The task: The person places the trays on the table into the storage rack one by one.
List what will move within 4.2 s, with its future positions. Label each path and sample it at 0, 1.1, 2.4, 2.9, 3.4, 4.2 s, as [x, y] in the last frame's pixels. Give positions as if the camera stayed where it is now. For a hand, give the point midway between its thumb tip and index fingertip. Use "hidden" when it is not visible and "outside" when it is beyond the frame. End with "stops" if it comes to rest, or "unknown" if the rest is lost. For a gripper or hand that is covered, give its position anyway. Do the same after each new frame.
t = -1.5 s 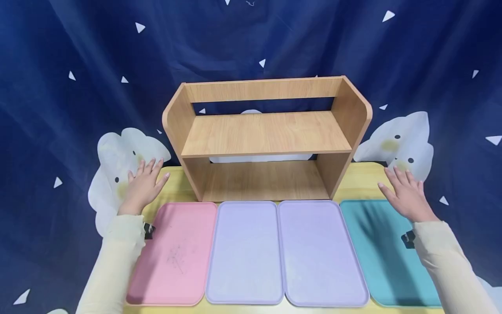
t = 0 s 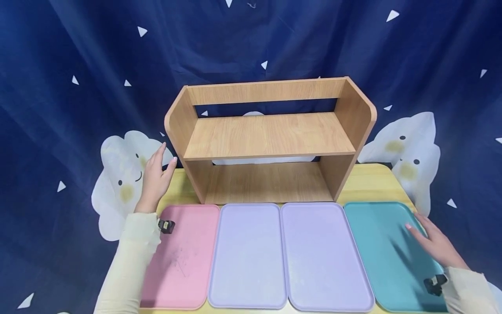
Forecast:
teal tray: [396, 256] [396, 256] hidden hidden [406, 254] [409, 243]
left hand: [167, 150] [178, 141] [177, 142] [177, 142] [177, 142] [179, 134]
right hand: [414, 220] [429, 237] unknown

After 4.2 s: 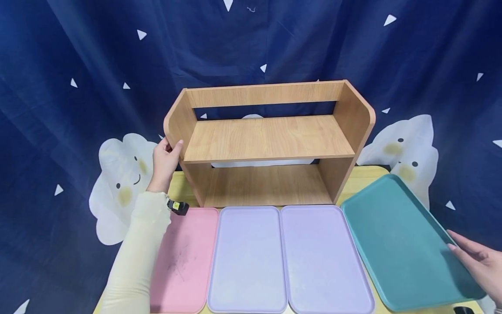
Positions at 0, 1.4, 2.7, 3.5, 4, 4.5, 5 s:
teal tray: [409, 245] [356, 230] [297, 186] [269, 152] [250, 149] [238, 151] [229, 147]
right hand: [454, 238] [406, 225] [346, 183] [309, 152] [289, 147] [276, 151] [264, 146]

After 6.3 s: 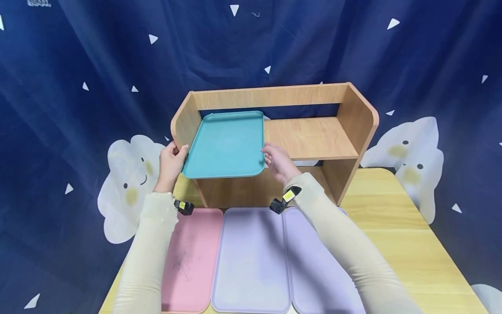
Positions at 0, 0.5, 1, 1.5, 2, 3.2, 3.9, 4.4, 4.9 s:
right hand: [261, 147] [265, 148] [284, 171] [300, 197] [314, 217] [348, 237] [363, 251] [363, 259] [362, 264]

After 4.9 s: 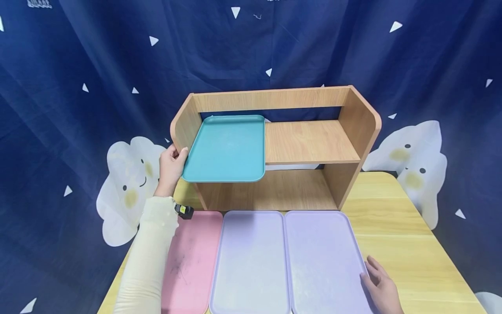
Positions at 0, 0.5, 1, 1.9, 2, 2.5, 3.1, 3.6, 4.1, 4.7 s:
lavender tray: [329, 264] [329, 265] [330, 264] [335, 262] [335, 260] [338, 247] [335, 227] [333, 202] [330, 180] [324, 163]
right hand: [364, 270] [366, 269] [369, 269] [375, 262] [374, 260] [380, 247] [381, 231] [382, 207] [378, 183] [367, 161]

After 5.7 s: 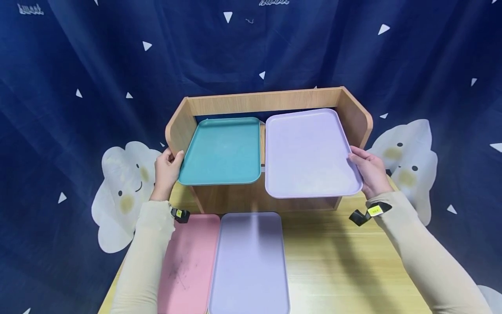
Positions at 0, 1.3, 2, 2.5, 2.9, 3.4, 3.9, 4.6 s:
right hand: [347, 149] [344, 144] [346, 139] [355, 158] [359, 184] [334, 214] [304, 234] [282, 261]

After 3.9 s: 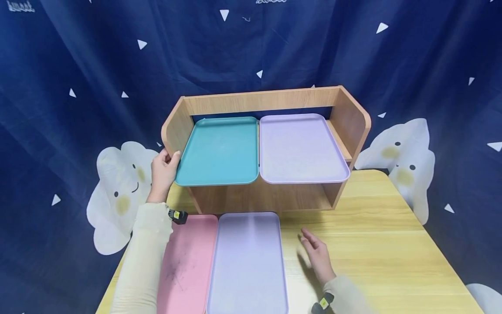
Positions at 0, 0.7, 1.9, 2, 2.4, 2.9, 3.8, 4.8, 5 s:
lavender tray: [247, 265] [247, 265] [255, 265] [257, 265] [264, 263] [268, 259] [271, 257] [287, 249] [294, 240]
right hand: [302, 235] [280, 262] [291, 277] [294, 275] [300, 265] [304, 259] [310, 254] [327, 244] [332, 237]

